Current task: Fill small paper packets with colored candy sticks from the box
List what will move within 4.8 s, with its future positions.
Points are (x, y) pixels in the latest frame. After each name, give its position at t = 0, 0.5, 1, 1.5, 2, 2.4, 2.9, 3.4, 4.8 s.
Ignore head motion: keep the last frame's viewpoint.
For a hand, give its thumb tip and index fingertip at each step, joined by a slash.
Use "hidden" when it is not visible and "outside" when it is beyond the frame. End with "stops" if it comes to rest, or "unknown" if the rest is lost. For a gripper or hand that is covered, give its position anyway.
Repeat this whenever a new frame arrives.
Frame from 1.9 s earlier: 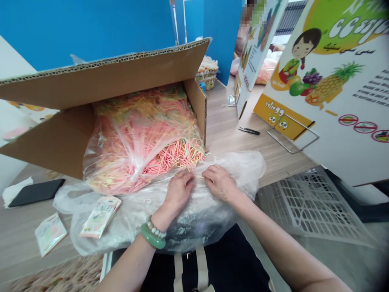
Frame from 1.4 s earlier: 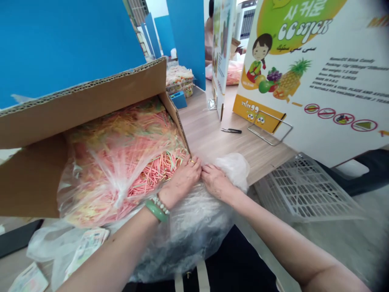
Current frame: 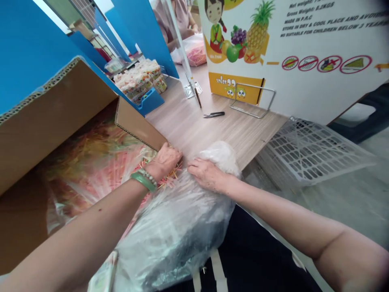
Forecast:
left hand: (177, 158)/(178, 162) (183, 171)/(186, 171) (175, 172)/(179, 175) (172, 174)/(175, 175) (205, 187)/(200, 175) (205, 186)/(200, 172) (177, 197)/(173, 188) (177, 200)/(171, 190) (138, 204)/(127, 191)
right hand: (194, 172)/(191, 177) (193, 173)/(192, 177) (194, 183)/(187, 177) (186, 163)/(183, 165) (189, 162)/(187, 165) (189, 157)/(184, 155) (187, 156)/(184, 156) (184, 179)/(181, 180) (144, 175)/(143, 175)

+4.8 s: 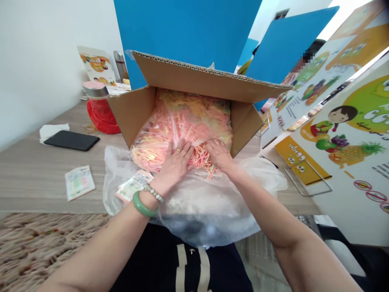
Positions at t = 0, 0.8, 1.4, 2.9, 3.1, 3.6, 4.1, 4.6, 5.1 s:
small bunch of colored candy sticks: hidden (213, 171) (213, 175) (206, 179) (201, 177) (227, 169) (210, 183) stops
left hand: (193, 164)/(194, 149) (208, 201)/(211, 192) (205, 200)/(203, 199) (208, 202)/(209, 192) (207, 200)/(208, 191) (206, 196)/(207, 191) (208, 182)/(212, 174) (202, 176)/(206, 174) (207, 169)/(207, 175)
right hand: (209, 151)/(205, 150) (224, 176)/(217, 174) (222, 177)/(219, 174) (211, 180)/(206, 175) (210, 177)/(206, 173) (221, 167)/(216, 167) (203, 184)/(198, 178) (201, 185)/(199, 186) (201, 184)/(197, 184)

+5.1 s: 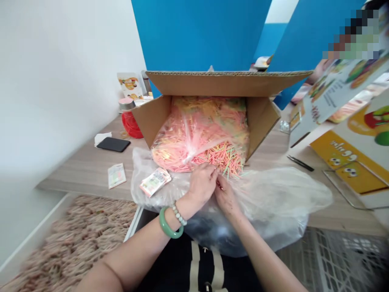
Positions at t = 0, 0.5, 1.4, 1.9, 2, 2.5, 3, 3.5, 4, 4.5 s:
small printed paper packet: (155, 182) (155, 178) (154, 171) (202, 179) (210, 181) (211, 185) (211, 191) (216, 190) (217, 170) (208, 175)
small bunch of colored candy sticks: (219, 182) (217, 187) (217, 185) (227, 183) (232, 178) (236, 184) (233, 174) (217, 178) (217, 174) hidden
left hand: (218, 167)/(219, 173) (174, 174)/(175, 171) (149, 175)/(146, 176) (205, 179)/(204, 173) (212, 180)/(212, 177) (219, 184)/(216, 182) (218, 189)/(209, 192) (225, 186)/(218, 190) (219, 165)/(218, 167) (210, 171)/(206, 179)
right hand: (213, 182)/(209, 181) (210, 188)/(210, 188) (211, 185)/(210, 186) (225, 175)/(223, 174) (233, 171)/(232, 170) (235, 175)/(234, 176) (233, 162)/(231, 164) (219, 169)/(217, 171) (226, 165)/(224, 161) (208, 181)/(211, 185)

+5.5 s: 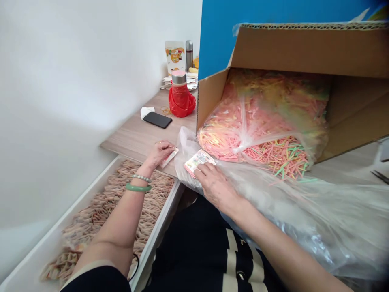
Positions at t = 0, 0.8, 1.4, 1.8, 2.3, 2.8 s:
small printed paper packet: (199, 162) (203, 160) (218, 166) (266, 191) (272, 206) (271, 204)
left hand: (175, 148)/(174, 150) (200, 152)/(202, 170) (229, 166)/(223, 163) (271, 192)/(273, 197) (274, 202)/(281, 206) (275, 199)/(278, 204)
right hand: (204, 179)/(192, 174) (209, 173)/(196, 168) (229, 186)/(219, 182) (301, 195)/(294, 198) (318, 192)/(304, 191) (324, 186)/(314, 186)

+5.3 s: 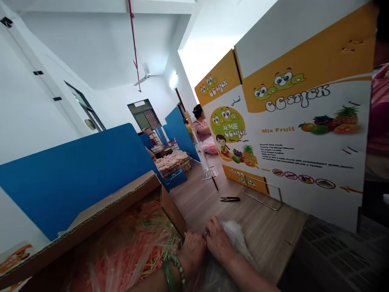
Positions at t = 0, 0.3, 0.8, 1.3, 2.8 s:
left hand: (199, 248)/(203, 249) (194, 258)/(195, 259) (197, 253)/(195, 254) (198, 284)/(201, 283) outside
right hand: (212, 238)/(203, 234) (212, 254)/(204, 258) (207, 250)/(198, 249) (203, 243)/(197, 244) (201, 267)/(201, 269)

